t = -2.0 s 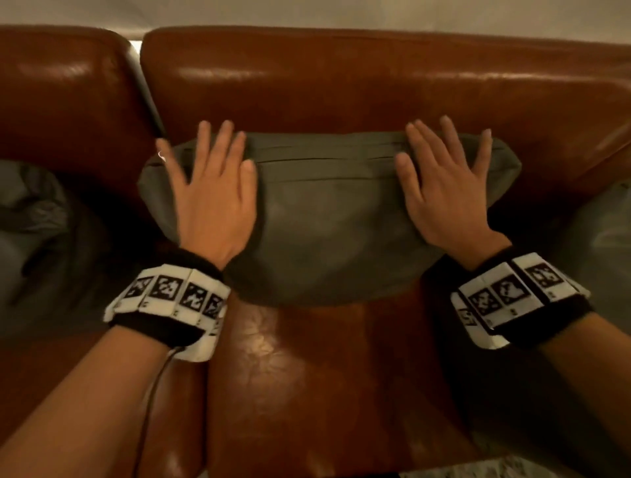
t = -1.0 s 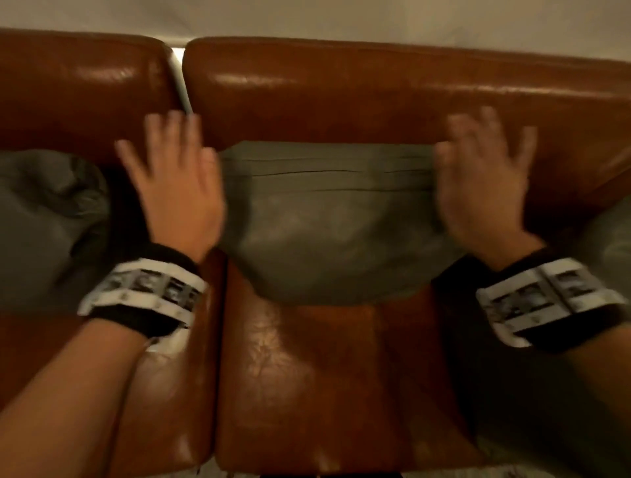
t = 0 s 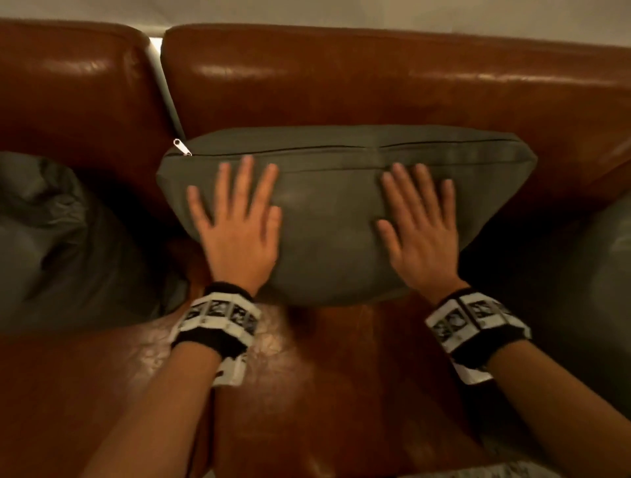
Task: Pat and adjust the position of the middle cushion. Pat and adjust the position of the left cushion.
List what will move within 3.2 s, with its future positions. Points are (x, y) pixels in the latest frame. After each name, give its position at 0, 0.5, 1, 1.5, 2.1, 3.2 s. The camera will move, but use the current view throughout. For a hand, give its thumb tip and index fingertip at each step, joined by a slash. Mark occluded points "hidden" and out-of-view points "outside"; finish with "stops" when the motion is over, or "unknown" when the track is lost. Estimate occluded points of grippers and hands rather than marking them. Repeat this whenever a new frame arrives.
grey zippered cushion: (340, 209) (340, 215) (338, 213) (346, 221) (354, 220) (184, 243)
grey zippered cushion: (59, 246) (59, 246) (59, 246) (59, 246) (59, 246) outside
left hand: (275, 208)/(270, 171) (313, 154)/(315, 136) (189, 116)/(180, 153) (227, 137)/(218, 110) (208, 268)/(219, 214) outside
right hand: (379, 218)/(389, 177) (315, 144)/(315, 144) (460, 118)/(495, 154) (463, 119)/(485, 140) (351, 219)/(353, 182) outside

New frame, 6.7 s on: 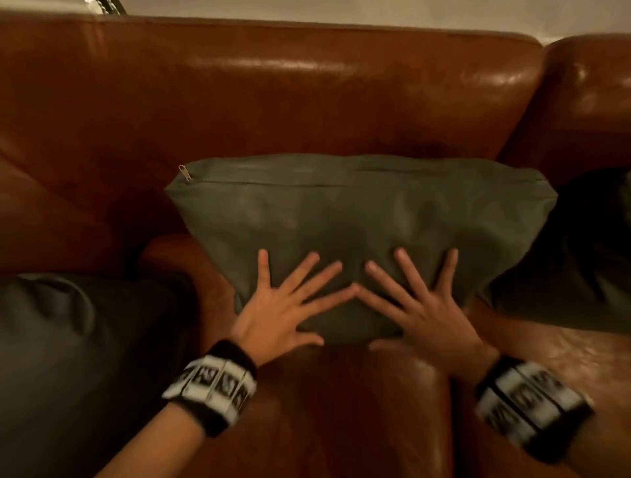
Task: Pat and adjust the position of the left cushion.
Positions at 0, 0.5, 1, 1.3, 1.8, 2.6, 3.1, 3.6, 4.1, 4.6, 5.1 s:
grey zippered cushion: (360, 241) (357, 223) (359, 244) (353, 246) (358, 241) (356, 226) (355, 237) (345, 235) (347, 234) (359, 195) (364, 200)
left hand: (340, 287)/(364, 245) (340, 288)/(343, 214) (298, 181)/(300, 153) (229, 165)/(219, 157) (271, 145)/(264, 114) (215, 122)/(184, 145) (327, 180)/(328, 146) (195, 130)/(173, 160) (157, 116)/(154, 114) (293, 269)/(325, 204) (296, 273)/(328, 208)
right hand: (370, 338)/(351, 272) (361, 295)/(358, 223) (362, 192)/(362, 161) (477, 165)/(493, 171) (437, 146)/(440, 111) (502, 147)/(544, 174) (346, 186)/(348, 155) (495, 153)/(533, 182) (514, 138)/(538, 149) (388, 295)/(350, 232) (385, 295)/(351, 235)

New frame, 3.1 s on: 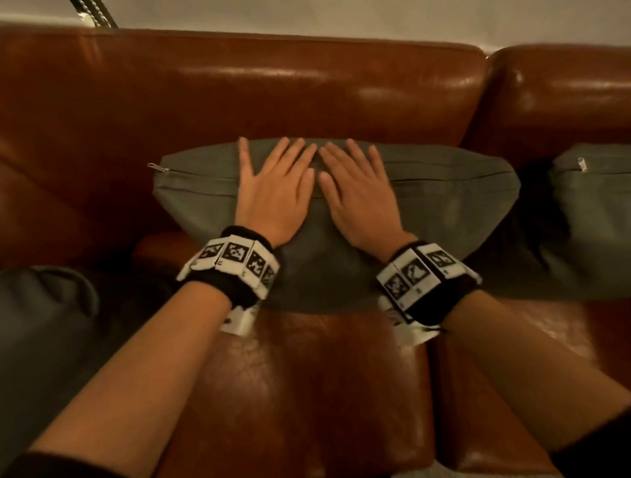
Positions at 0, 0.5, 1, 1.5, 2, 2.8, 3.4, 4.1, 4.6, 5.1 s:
grey zippered cushion: (333, 222) (324, 218) (325, 217) (336, 185) (341, 190) (338, 193) (332, 193) (333, 212) (338, 206) (336, 218)
left hand: (306, 171)/(307, 142) (188, 129)/(168, 157) (156, 117)/(150, 115) (280, 254)/(306, 193) (283, 259)/(308, 197) (300, 255)/(302, 211) (290, 165)/(287, 129) (297, 149)/(294, 124) (177, 105)/(171, 116) (207, 127)/(200, 105)
right hand: (323, 176)/(325, 149) (447, 145)/(481, 168) (460, 131)/(483, 140) (366, 274)/(329, 218) (363, 275)/(330, 220) (323, 268)/(299, 240) (355, 191)/(370, 145) (348, 155)/(354, 131) (496, 124)/(499, 137) (467, 136)/(481, 117)

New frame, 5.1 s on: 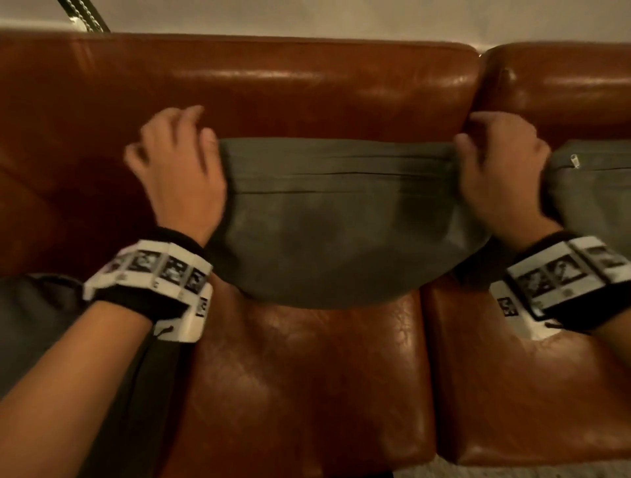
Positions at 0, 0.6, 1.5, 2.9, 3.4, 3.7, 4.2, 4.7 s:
grey zippered cushion: (335, 219) (332, 220) (334, 197) (334, 181) (334, 190) (334, 189) (331, 187) (326, 214)
left hand: (205, 131)/(197, 109) (236, 159)/(241, 134) (312, 231)/(290, 155) (270, 263)/(288, 204) (306, 265)/(300, 213) (330, 220)/(323, 175) (332, 216)/(326, 166) (332, 145)/(323, 111)
right hand: (463, 135)/(476, 116) (419, 164)/(418, 139) (325, 233)/(313, 164) (358, 258)/(325, 195) (364, 266)/(329, 212) (354, 237)/(348, 185) (401, 165)/(415, 121) (329, 139)/(330, 105)

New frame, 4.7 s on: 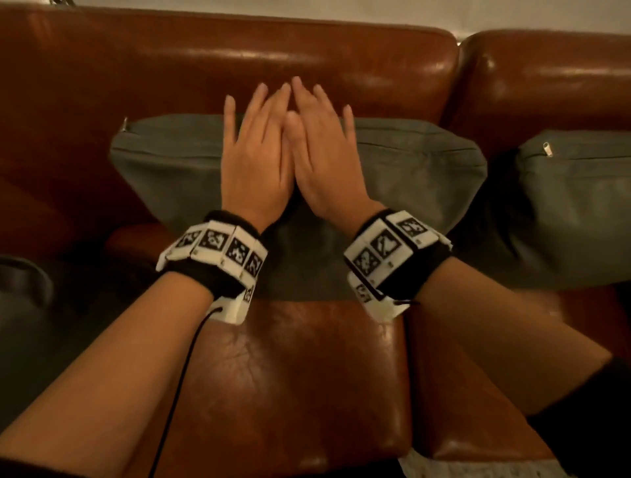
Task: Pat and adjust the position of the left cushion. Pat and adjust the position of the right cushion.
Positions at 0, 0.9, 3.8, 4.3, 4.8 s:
grey zippered cushion: (298, 202) (306, 208) (75, 323) stops
grey zippered cushion: (39, 330) (39, 330) outside outside outside
left hand: (293, 125)/(286, 90) (128, 115)/(119, 125) outside unknown
right hand: (289, 119)/(293, 85) (451, 133)/(460, 145) (14, 268)/(27, 257) unknown

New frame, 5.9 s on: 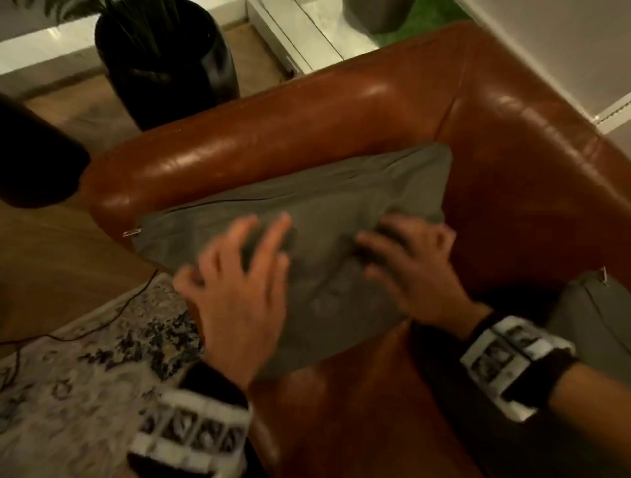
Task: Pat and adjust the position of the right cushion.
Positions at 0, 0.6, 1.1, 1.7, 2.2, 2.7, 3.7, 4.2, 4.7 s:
grey zippered cushion: (315, 251) (312, 259) (312, 263) (308, 252) (311, 255) (308, 262) (314, 231) (325, 254) (318, 261)
left hand: (282, 252)/(274, 215) (213, 216)/(205, 217) (265, 248)/(256, 217) (130, 222)/(127, 247) (309, 260)/(292, 222) (157, 243)/(145, 243) (284, 344)/(308, 291) (304, 253)/(302, 216) (278, 209)/(277, 198)
right hand: (365, 264)/(359, 224) (421, 158)/(425, 154) (314, 221)/(307, 195) (445, 124)/(458, 125) (296, 269)/(287, 224) (433, 145)/(451, 156) (335, 331)/(311, 282) (406, 208)/(400, 171) (411, 164)/(410, 145)

